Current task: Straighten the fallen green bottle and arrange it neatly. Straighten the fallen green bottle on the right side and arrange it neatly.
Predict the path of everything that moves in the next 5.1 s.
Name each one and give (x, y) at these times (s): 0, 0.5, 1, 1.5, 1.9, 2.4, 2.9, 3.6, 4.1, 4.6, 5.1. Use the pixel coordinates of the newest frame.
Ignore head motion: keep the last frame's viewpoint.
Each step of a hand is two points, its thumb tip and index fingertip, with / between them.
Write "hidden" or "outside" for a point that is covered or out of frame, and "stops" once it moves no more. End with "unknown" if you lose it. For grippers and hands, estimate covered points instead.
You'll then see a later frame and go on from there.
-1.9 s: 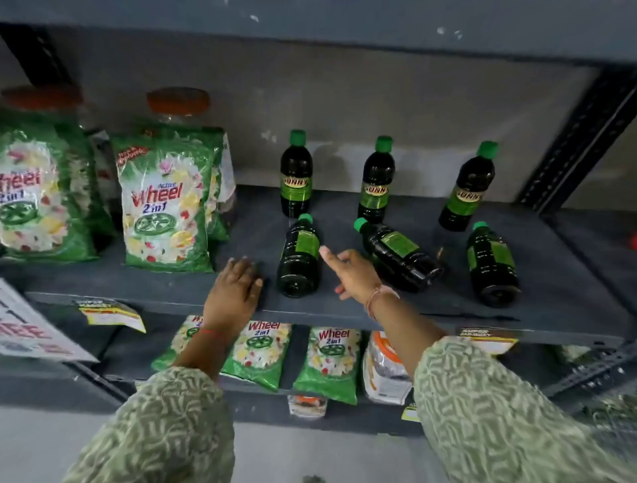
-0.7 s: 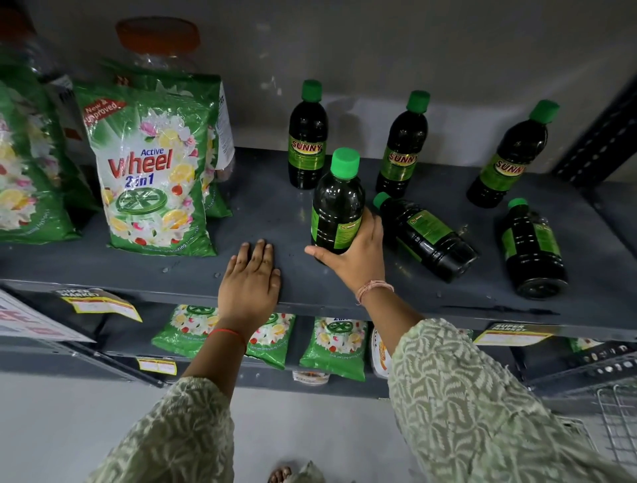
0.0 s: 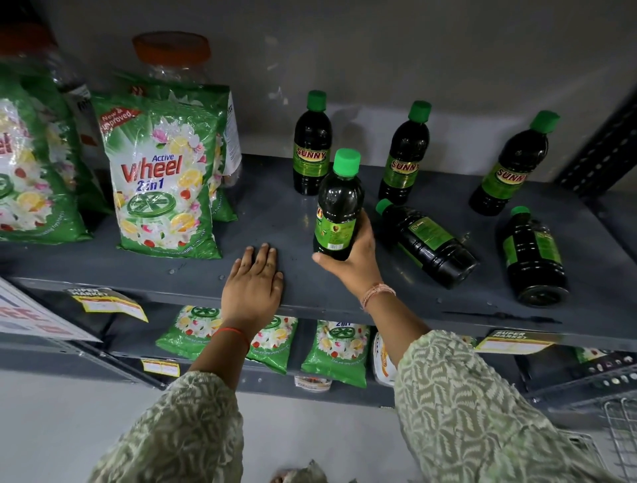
dark Sunny bottle with green cap: (338, 209) (335, 208) (333, 209) (333, 208) (331, 225) (327, 246) stops
dark Sunny bottle with green cap: (427, 243) (427, 243) (427, 243) (427, 243) (427, 243) (427, 243) (418, 233) (419, 214) (413, 212) (409, 212) (406, 216)
left hand: (280, 272)/(271, 245) (280, 270)/(271, 245) (280, 273)/(271, 245) (279, 273)/(271, 245) (278, 271)/(272, 245) (278, 271)/(271, 246) (287, 279)/(278, 252) stops
right hand: (314, 256)/(356, 210) (306, 257)/(347, 220) (319, 259)/(339, 226) (318, 261)/(342, 227) (318, 275)/(339, 247) (314, 298)/(337, 265) (394, 242)/(429, 214) (378, 236)/(433, 225) (373, 246)/(429, 223) (383, 260)/(417, 239) (384, 264)/(412, 239)

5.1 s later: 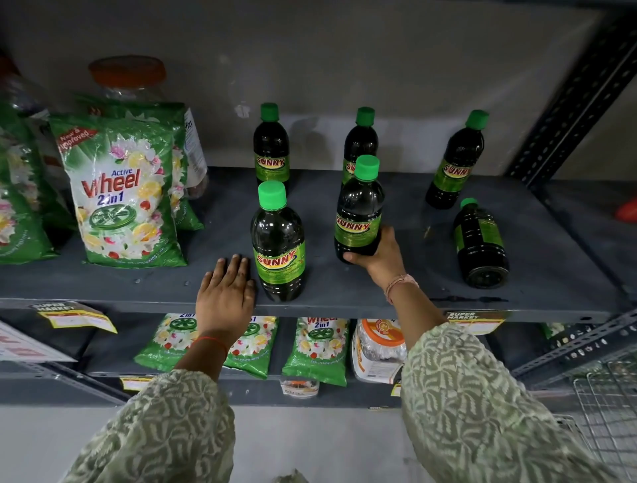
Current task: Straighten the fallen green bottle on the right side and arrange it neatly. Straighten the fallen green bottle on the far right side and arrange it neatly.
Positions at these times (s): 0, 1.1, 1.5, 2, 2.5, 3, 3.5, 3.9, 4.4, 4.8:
dark Sunny bottle with green cap: (359, 212) (362, 244) stops
dark Sunny bottle with green cap: (480, 243) (480, 243) (480, 243) (480, 231) (447, 210) (445, 215) (438, 217) (433, 218) (428, 217) (429, 223)
right hand: (342, 259)/(368, 234) (351, 293)/(368, 262) (430, 238)/(448, 238) (458, 242)/(502, 243) (409, 238)/(468, 222) (406, 253)/(454, 229) (414, 258)/(438, 240) (412, 260)/(433, 241) (411, 261)/(438, 238) (407, 267)/(434, 249)

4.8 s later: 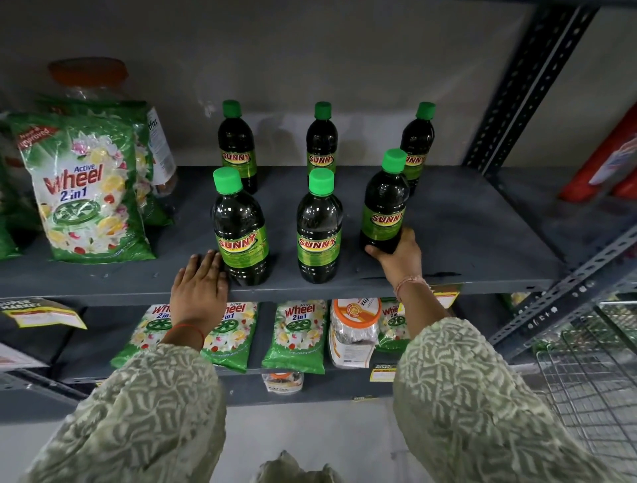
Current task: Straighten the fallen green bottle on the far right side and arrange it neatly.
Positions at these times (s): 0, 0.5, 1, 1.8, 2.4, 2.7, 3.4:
dark Sunny bottle with green cap: (239, 229) (239, 229) (239, 229) (239, 229) (239, 229) (239, 229) (216, 227)
dark Sunny bottle with green cap: (320, 228) (320, 228) (320, 228) (341, 225) stops
dark Sunny bottle with green cap: (384, 205) (392, 227) (392, 227) (461, 224) (466, 224) stops
left hand: (223, 274)/(215, 252) (222, 274)/(215, 250) (237, 287)/(223, 281) (355, 272)/(329, 250) (326, 270)/(299, 262) (270, 271)/(210, 256) (248, 271)/(214, 250)
right hand: (367, 247)/(391, 230) (375, 271)/(397, 251) (361, 278)/(414, 232) (433, 271)/(458, 245) (434, 276)/(469, 259) (328, 280)/(361, 238) (321, 275)/(347, 247)

